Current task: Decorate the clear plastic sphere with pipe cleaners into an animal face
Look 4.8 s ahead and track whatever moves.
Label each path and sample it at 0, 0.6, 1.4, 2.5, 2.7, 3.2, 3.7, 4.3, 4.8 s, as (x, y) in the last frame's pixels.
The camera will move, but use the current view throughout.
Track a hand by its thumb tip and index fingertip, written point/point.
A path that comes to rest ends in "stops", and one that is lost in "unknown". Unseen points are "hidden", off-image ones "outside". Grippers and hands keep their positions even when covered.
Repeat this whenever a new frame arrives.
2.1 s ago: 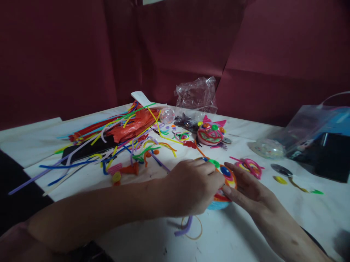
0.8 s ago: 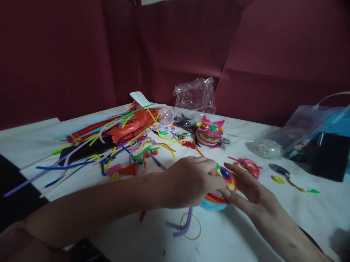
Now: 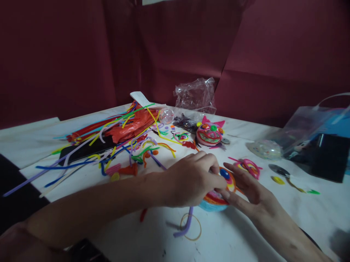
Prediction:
sphere with rainbow pipe cleaners, blue eyes and green nose: (217, 187) (216, 187) (218, 188) (216, 190) (214, 189) (213, 190) (212, 188) (210, 187) (210, 186)
left hand: (213, 183)/(221, 191) (214, 186)/(223, 192) (216, 189)/(222, 196) (212, 185)/(210, 186) (207, 183)/(205, 185) (203, 186)/(202, 175) (208, 192)/(211, 159) (205, 188)/(207, 157) (203, 186)/(209, 158)

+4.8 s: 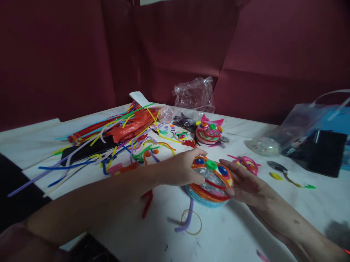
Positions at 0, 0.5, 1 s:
left hand: (203, 182)/(208, 156) (223, 191)/(221, 160) (218, 186)/(218, 160)
right hand: (223, 182)/(219, 161) (223, 182)/(218, 161) (237, 177)/(231, 160)

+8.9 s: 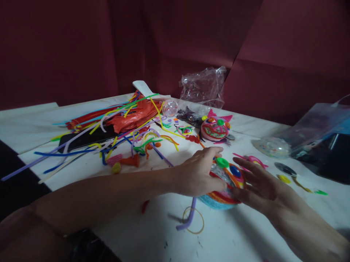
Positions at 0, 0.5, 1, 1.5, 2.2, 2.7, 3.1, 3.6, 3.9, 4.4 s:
sphere with rainbow pipe cleaners, blue eyes and green nose: (222, 184) (223, 184) (223, 184) (225, 185) (227, 188) (223, 186) (228, 188) (230, 189) (230, 190) (229, 192)
left hand: (230, 188)/(222, 149) (234, 193)/(221, 149) (233, 192)/(218, 148) (233, 192)/(221, 149) (233, 189)/(222, 149) (228, 171)/(229, 164) (225, 180)/(237, 180) (229, 180)/(242, 175) (227, 182)/(241, 176) (223, 185)/(239, 176)
right hand: (232, 182)/(230, 158) (231, 180)/(231, 158) (231, 177)/(235, 156) (230, 184)/(234, 157) (228, 185)/(235, 157) (233, 184)/(237, 159) (232, 189)/(235, 157) (230, 185)/(233, 158) stops

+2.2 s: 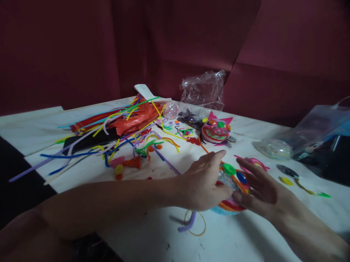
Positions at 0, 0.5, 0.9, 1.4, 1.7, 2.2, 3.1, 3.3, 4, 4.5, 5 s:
left hand: (234, 190)/(223, 151) (228, 173)/(230, 165) (226, 182)/(237, 182) (230, 182)/(242, 177) (228, 183)/(242, 177) (224, 187)/(240, 178) (221, 189)/(234, 163) (222, 189)/(234, 163) (212, 168)/(226, 160) (214, 183)/(224, 177) (209, 181)/(219, 174)
right hand: (229, 186)/(236, 159) (234, 185)/(238, 160) (233, 190)/(235, 159) (231, 186)/(234, 160) (230, 184)/(233, 160) (230, 186)/(231, 159) (229, 189)/(232, 160) (230, 187)/(231, 159) (229, 195)/(231, 163) (229, 192)/(231, 162) (230, 192)/(232, 163)

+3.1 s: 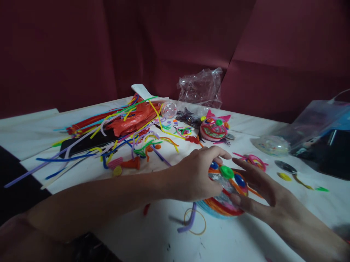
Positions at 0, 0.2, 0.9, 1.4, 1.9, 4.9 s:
left hand: (220, 187)/(232, 161) (221, 187)/(232, 161) (211, 167)/(224, 159) (213, 182)/(223, 176) (207, 180)/(217, 173) (218, 185)/(221, 192)

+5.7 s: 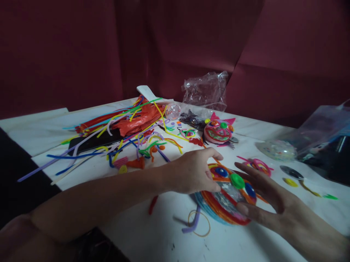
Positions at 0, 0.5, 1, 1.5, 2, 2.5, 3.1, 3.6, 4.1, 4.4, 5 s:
sphere with rainbow pipe cleaners, blue eyes and green nose: (226, 194) (227, 197) (230, 197) (234, 198) (234, 198) (232, 198) (231, 198) (232, 198) (230, 196) (229, 196) (231, 197)
left hand: (221, 192)/(223, 163) (222, 195)/(224, 169) (224, 195)/(223, 163) (217, 191)/(224, 177) (213, 179)/(219, 175) (213, 183)/(214, 173) (210, 182)/(216, 173) (209, 179)/(220, 171) (212, 183)/(216, 168) (209, 185)/(215, 174) (215, 187)/(211, 178)
right hand: (235, 199)/(233, 164) (227, 191)/(232, 158) (233, 193)/(233, 162) (239, 187)/(239, 164) (237, 190)/(238, 164) (238, 196)/(238, 164) (235, 192)/(235, 163) (236, 196)/(233, 163) (235, 196)/(232, 161) (230, 189)/(229, 159) (234, 191)/(231, 163)

